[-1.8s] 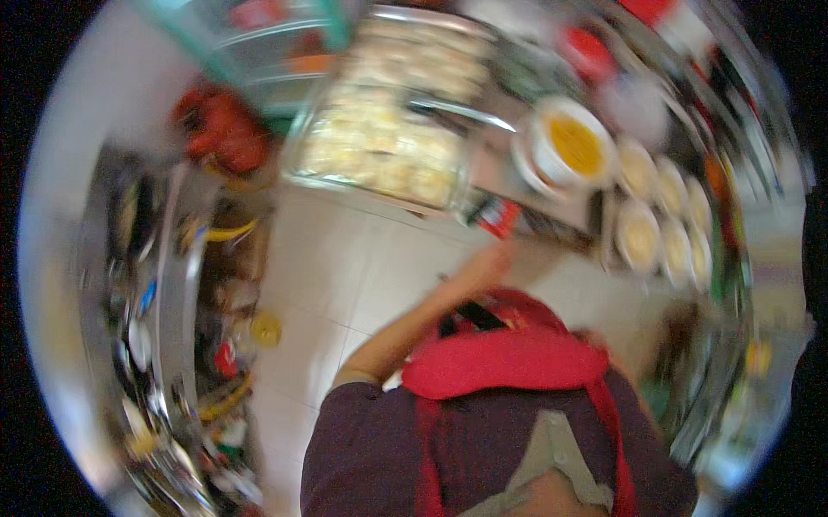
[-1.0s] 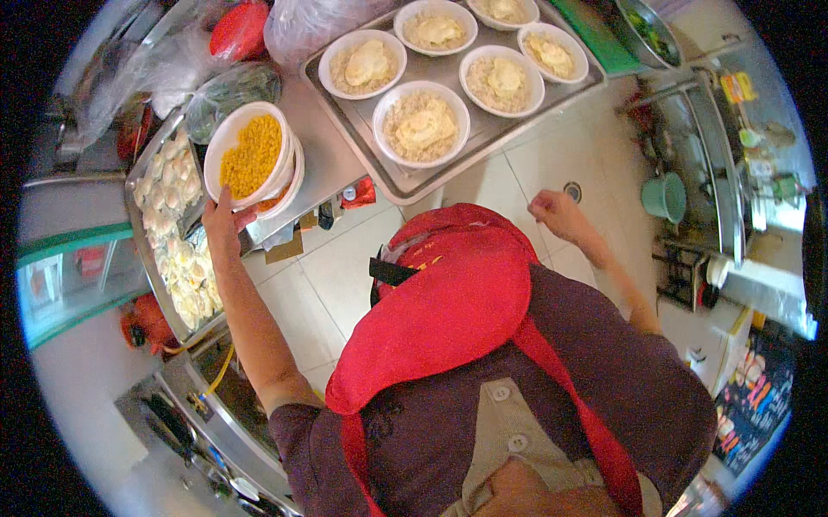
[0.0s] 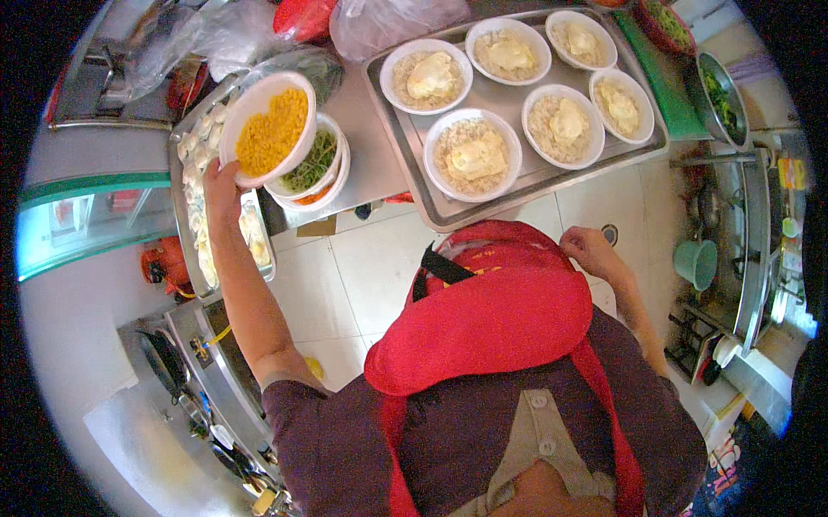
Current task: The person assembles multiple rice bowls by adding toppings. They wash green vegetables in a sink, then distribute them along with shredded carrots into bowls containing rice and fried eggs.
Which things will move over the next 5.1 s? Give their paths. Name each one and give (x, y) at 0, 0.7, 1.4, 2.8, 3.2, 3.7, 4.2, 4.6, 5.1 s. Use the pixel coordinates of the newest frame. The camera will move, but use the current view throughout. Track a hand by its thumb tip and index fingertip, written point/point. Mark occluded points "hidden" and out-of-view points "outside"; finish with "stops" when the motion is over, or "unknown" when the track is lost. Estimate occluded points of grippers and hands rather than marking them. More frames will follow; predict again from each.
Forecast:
white bowl of corn: (268, 129) (545, 101) (676, 70) (693, 76) stops
white bowl of green sprouts: (308, 160) (308, 160) (308, 160) outside outside outside stops
white bowl of shredded carrots: (310, 196) (310, 196) (310, 196) (310, 196) (310, 196) (310, 196) (310, 196) (319, 118) (295, 224)
white bowl of sliced mushrooms: hidden hidden hidden hidden hidden hidden hidden (376, 140) (345, 129)
left hand: (237, 162)/(237, 152) (444, 81)/(449, 61) (417, 134)/(412, 130) outside outside (289, 168)/(288, 184) (307, 156)/(297, 153) (290, 156)/(278, 150) (296, 262)/(285, 255)
right hand: (563, 245)/(564, 244) (565, 156)/(544, 136) (681, 97)/(673, 91) (676, 221)/(667, 220) (672, 227)/(664, 227) (654, 212)/(649, 214) (445, 96)/(440, 99) (389, 98)/(393, 102) (379, 115)/(382, 118)

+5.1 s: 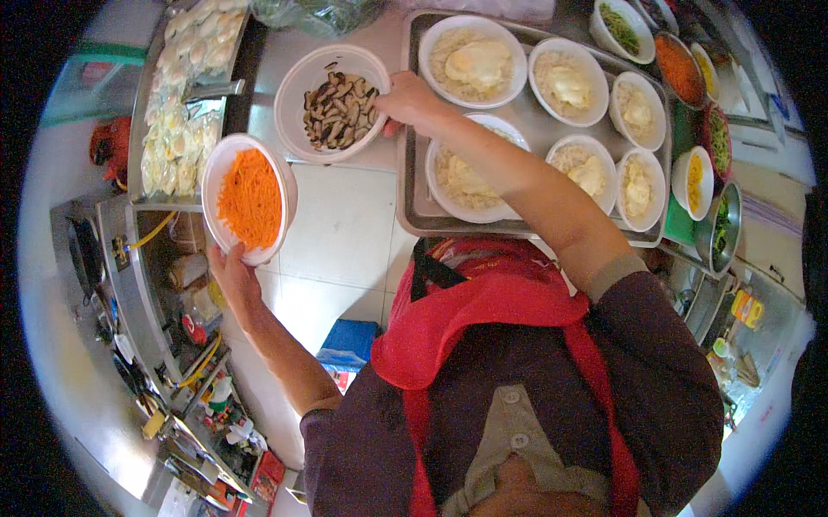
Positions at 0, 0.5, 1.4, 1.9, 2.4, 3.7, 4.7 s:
white bowl of green sprouts: (622, 30) (622, 30) (622, 30) (622, 30) (633, 29) (599, 165) (568, 176)
white bowl of shredded carrots: (248, 199) (266, 192) (329, 42) outside outside outside outside
white bowl of sliced mushrooms: (333, 103) (307, 78) (326, 69) (340, 64) stops
left hand: (242, 244)/(231, 231) (258, 235)/(240, 228) (284, 97)/(273, 82) outside (308, 1)/(279, 13) (602, 224)/(569, 160) (545, 217)/(530, 167)
right hand: (377, 102)/(378, 105) (337, 91)/(339, 92) (624, 186)/(613, 174) (658, 192)/(646, 185) (640, 58)/(644, 67) (588, 193)/(607, 137) (565, 194)/(531, 168)

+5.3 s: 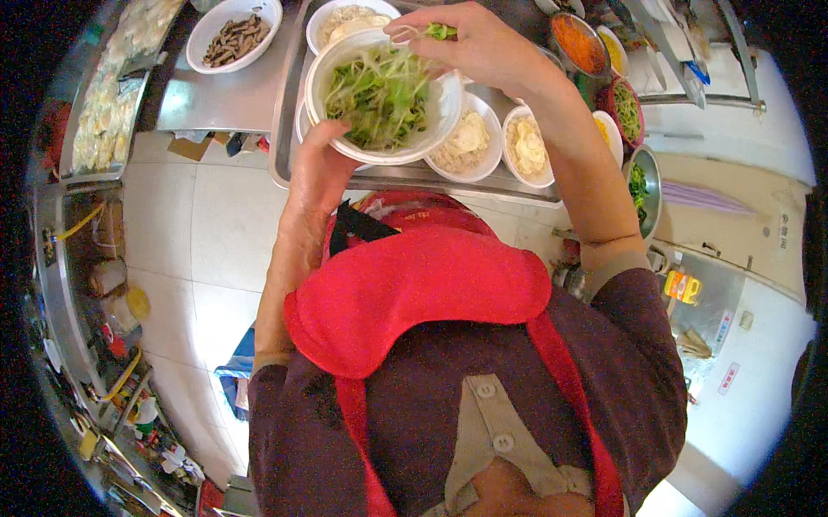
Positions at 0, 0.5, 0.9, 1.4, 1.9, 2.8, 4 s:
white bowl of green sprouts: (384, 97) (401, 105) (455, 161) (590, 289) (622, 339) (649, 341) (647, 341)
left hand: (342, 121)/(354, 100) (352, 127)/(367, 106) (424, 179)/(417, 150) (585, 279)/(576, 268) (621, 322)/(614, 322) (644, 333)/(640, 326) (635, 341)/(642, 349)
right hand: (402, 44)/(394, 36) (415, 109)/(394, 81) (491, 209)/(493, 188) (621, 314)/(617, 312) (619, 390)/(617, 390) (650, 346)/(648, 346) (634, 347)/(634, 339)

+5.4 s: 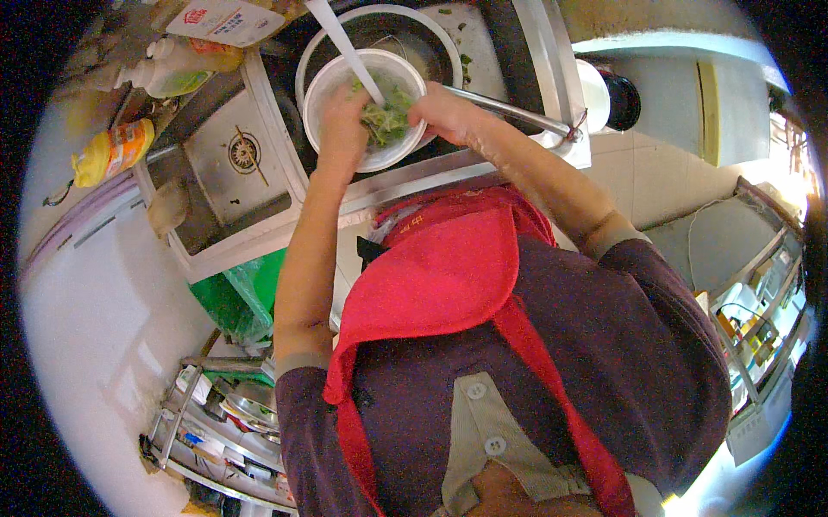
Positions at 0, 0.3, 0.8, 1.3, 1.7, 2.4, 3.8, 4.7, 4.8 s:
white bowl of green sprouts: (366, 110) (363, 104) (371, 107) (378, 108) (380, 106) (366, 100) (349, 87) (272, 124) (267, 130)
left hand: (364, 121)/(378, 98) (367, 127)/(369, 90) (337, 40)/(327, 31) outside (367, 61)/(348, 42) (392, 120)/(382, 83) (389, 72)/(372, 45) (301, 103)/(283, 61) (291, 109)/(279, 67)
right hand: (407, 123)/(391, 106) (405, 120)/(387, 103) (410, 124)/(394, 99) (419, 130)/(404, 104) (415, 126)/(404, 99) (406, 115)/(390, 94) (381, 100)/(369, 30) (299, 147)/(236, 96) (291, 149)/(228, 106)

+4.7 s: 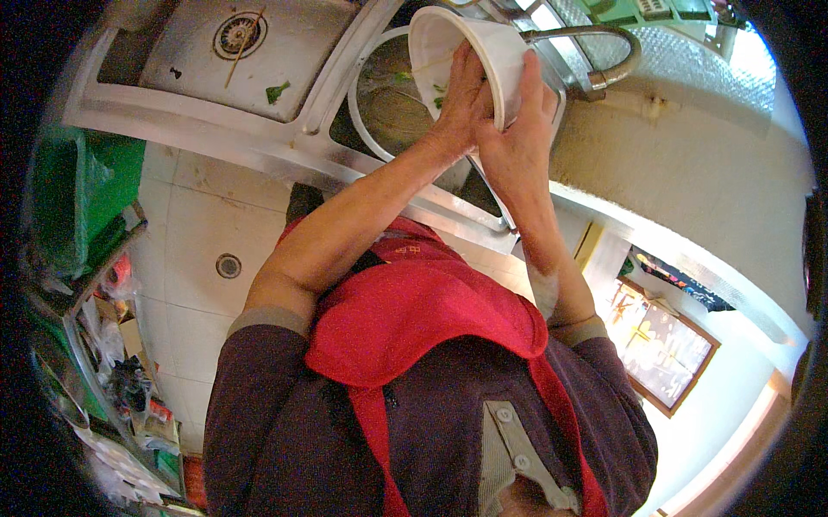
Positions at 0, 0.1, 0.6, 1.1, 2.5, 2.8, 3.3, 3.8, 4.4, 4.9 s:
white bowl of green sprouts: (468, 72) (463, 70) (447, 75) (468, 102) (174, 341) (161, 398) (151, 459) (150, 470) (159, 482) (143, 475)
left hand: (520, 100)/(514, 61) (514, 95)/(510, 59) (500, 90)/(498, 60) (532, 127)/(522, 88) (150, 404)/(145, 364) (174, 438)/(159, 453) (170, 482)/(158, 460) (171, 490)/(158, 471) (173, 494)/(164, 479) (157, 491)/(148, 473)
right hand: (490, 114)/(535, 57) (484, 109)/(531, 53) (473, 120)/(510, 51) (494, 149)/(531, 86) (210, 330)/(178, 311) (177, 390)/(161, 379) (141, 449)/(138, 444) (149, 466)/(151, 474) (166, 487)/(159, 491) (143, 497)/(140, 497)

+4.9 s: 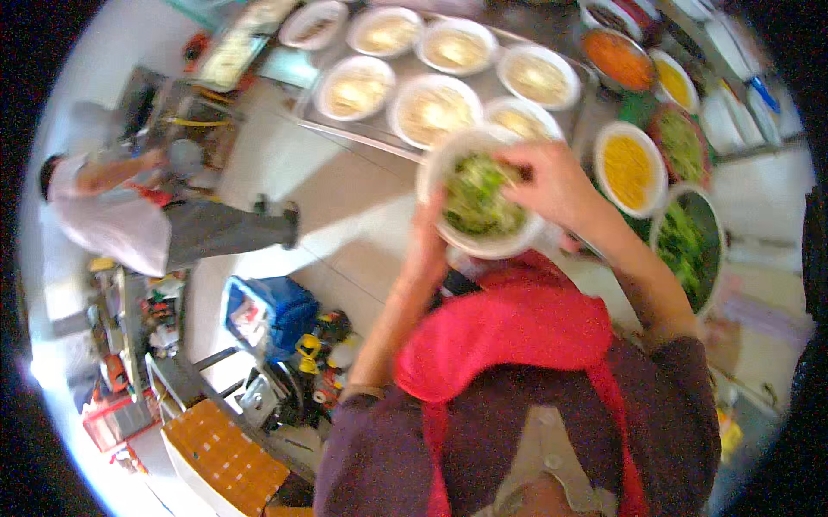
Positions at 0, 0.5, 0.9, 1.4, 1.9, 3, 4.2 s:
white bowl of green sprouts: (484, 191) (516, 166) (504, 157) (487, 126) (454, 98) (421, 98) (419, 98)
small bunch of green sprouts: hidden (545, 109) (563, 103) (505, 100) (544, 33) (528, 67) (529, 66)
left hand: (437, 188)/(451, 178) (468, 154)/(483, 153) (460, 143)/(472, 144) (450, 113)/(461, 118) (417, 85)/(428, 93) (385, 87)/(391, 94) (384, 88)/(392, 96)
right hand: (506, 187)/(491, 157) (547, 130)/(534, 108) (570, 113)/(562, 107) (505, 115)/(497, 98) (547, 38)/(546, 32) (545, 69)/(541, 57) (550, 62)/(547, 56)

